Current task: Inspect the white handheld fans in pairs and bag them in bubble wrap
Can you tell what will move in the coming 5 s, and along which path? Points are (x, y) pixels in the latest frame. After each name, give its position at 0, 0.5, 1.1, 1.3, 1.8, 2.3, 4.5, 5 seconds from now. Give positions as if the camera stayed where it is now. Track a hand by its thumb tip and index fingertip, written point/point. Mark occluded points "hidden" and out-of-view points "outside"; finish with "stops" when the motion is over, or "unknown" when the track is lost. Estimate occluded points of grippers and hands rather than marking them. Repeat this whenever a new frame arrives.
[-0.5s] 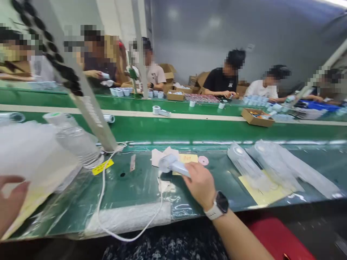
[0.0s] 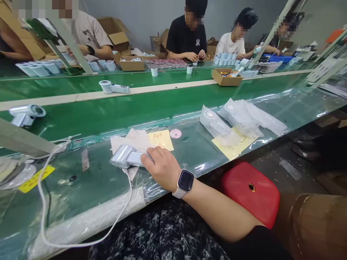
white handheld fan: (129, 157) (121, 163) (120, 165) (121, 165) (122, 163) (123, 163) (132, 171) (159, 158)
bubble wrap bag: hidden (26, 212) (33, 210) (33, 212) (33, 213) (35, 212) (115, 158) (149, 150)
right hand: (145, 159)/(142, 158) (139, 167)/(135, 167) (138, 167)/(135, 167) (138, 166)/(137, 165) (139, 166)/(138, 164) (142, 164)/(138, 163) unknown

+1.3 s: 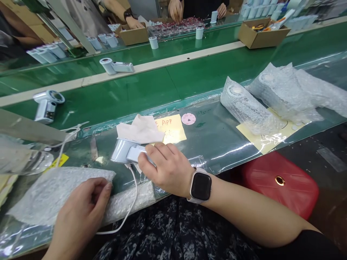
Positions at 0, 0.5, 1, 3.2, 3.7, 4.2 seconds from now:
white handheld fan: (129, 152) (131, 151) (132, 151) (140, 160) (167, 151) (249, 126)
bubble wrap bag: (57, 194) (58, 194) (59, 193) (121, 147) (153, 141) (249, 126)
left hand: (110, 186)/(108, 188) (111, 186)/(109, 187) (112, 189)/(110, 187) (114, 195)/(131, 187) unknown

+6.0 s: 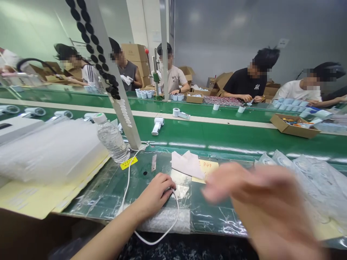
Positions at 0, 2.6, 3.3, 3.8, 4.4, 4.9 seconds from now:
white handheld fan: (95, 118) (162, 132) (162, 149) (161, 150) (157, 151) (160, 150)
white handheld fan: (158, 126) (178, 128) (171, 143) (171, 141) (167, 141) (166, 139)
white charging cable: (152, 243) hidden (162, 227) (165, 225) (163, 224) (167, 218)
left hand: (171, 190)/(176, 191) (176, 138)/(170, 132) (148, 142)/(167, 150) (147, 143)/(167, 152) (141, 140)/(163, 151) (145, 142)/(167, 147)

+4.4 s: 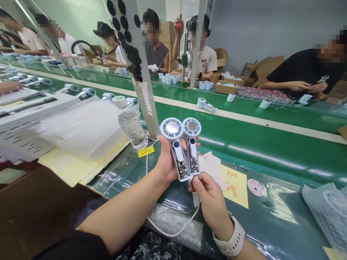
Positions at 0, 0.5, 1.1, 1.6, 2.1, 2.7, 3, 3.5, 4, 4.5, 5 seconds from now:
white handheld fan: (176, 144) (179, 144) (191, 142) (196, 147) (196, 148) (201, 152) (199, 151) (198, 151) (198, 150) (191, 141) (193, 148)
white handheld fan: (192, 142) (193, 140) (231, 162) (225, 167) (229, 164) (227, 159) (228, 159) (226, 164) (225, 163) (231, 162) (220, 168)
white charging cable: (172, 235) (178, 230) (172, 228) stops
left hand: (161, 133)/(184, 150) (164, 137)/(189, 146) (188, 136)/(196, 144) (200, 149)/(197, 149) (203, 162)/(202, 148) (209, 169)/(209, 155) (207, 169)/(206, 154) (206, 162)/(204, 154) (207, 162)/(202, 156) (200, 153)/(192, 144) (203, 152)/(197, 149)
right hand: (194, 176)/(193, 189) (203, 174)/(201, 187) (217, 173)/(221, 162) (228, 163)/(217, 165) (228, 162)/(221, 164) (220, 167)/(218, 159) (219, 169)/(219, 161) (220, 167)/(219, 164) (221, 166)/(217, 162) (216, 169)/(224, 165) (228, 164)/(212, 170)

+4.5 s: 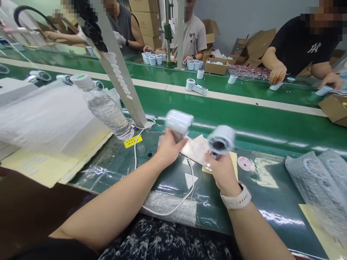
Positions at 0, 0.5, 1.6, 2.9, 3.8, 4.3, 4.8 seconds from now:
white handheld fan: (178, 127) (180, 134) (176, 131) (189, 146) (183, 138) (189, 140) (197, 144)
white handheld fan: (220, 144) (209, 151) (234, 180) (219, 155) (220, 154) (216, 149) (220, 150)
left hand: (189, 138)/(179, 131) (190, 137)/(185, 135) (180, 131)/(180, 132) (187, 141)/(204, 146) (181, 138)/(188, 137) (189, 145)/(192, 133) (196, 147)/(191, 140)
right hand: (205, 153)/(212, 148) (216, 146)/(201, 154) (199, 164)/(203, 153) (228, 151)/(205, 143) (226, 147)/(216, 145) (224, 147)/(221, 135) (225, 144)/(219, 138)

